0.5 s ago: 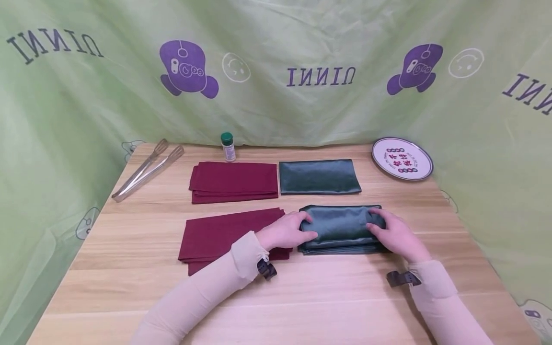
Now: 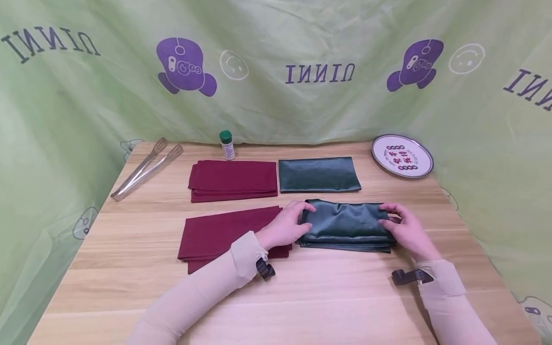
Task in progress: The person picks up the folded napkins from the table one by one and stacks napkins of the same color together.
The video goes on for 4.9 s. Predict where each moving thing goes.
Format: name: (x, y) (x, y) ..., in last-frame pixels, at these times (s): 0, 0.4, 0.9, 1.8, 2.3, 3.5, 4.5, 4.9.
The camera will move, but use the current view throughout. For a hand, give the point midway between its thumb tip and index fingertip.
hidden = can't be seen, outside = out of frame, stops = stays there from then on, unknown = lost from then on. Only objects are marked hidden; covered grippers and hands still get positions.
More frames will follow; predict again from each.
stack of folded dark green satin napkins: (346, 225) (346, 226) (346, 225) (346, 219) (342, 215) (333, 206) (326, 196) (325, 192)
left hand: (314, 219) (310, 220) (310, 219) (307, 213) (304, 210) (296, 199) (288, 189) (287, 186)
right hand: (382, 215) (385, 215) (384, 212) (385, 203) (382, 199) (370, 191) (364, 182) (362, 178)

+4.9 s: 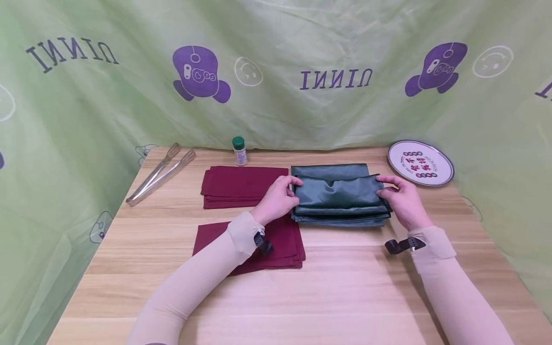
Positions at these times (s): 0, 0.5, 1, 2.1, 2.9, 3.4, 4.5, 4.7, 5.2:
stack of folded dark green satin napkins: (340, 200) (339, 195) (337, 190) (336, 180) (335, 180) (334, 181) (329, 183) stops
left hand: (300, 193) (300, 189) (299, 185) (300, 176) (300, 176) (291, 179) (260, 190) (249, 195) (229, 211)
right hand: (378, 185) (377, 181) (375, 177) (373, 167) (370, 168) (374, 171) (349, 181) (335, 184) (306, 204)

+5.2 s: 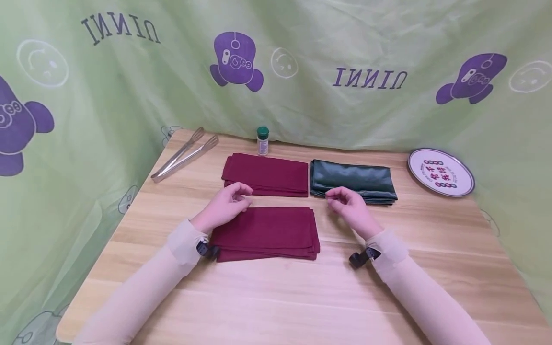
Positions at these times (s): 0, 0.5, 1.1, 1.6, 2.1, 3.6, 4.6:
stack of folded burgundy napkins: (266, 232) (266, 232) (265, 233) (266, 232) (264, 234) (268, 232) (268, 217)
left hand: (251, 198) (232, 213) (221, 224) (226, 223) (223, 223) (226, 221) (227, 208)
right hand: (327, 199) (319, 217) (310, 231) (305, 234) (302, 232) (309, 229) (308, 215)

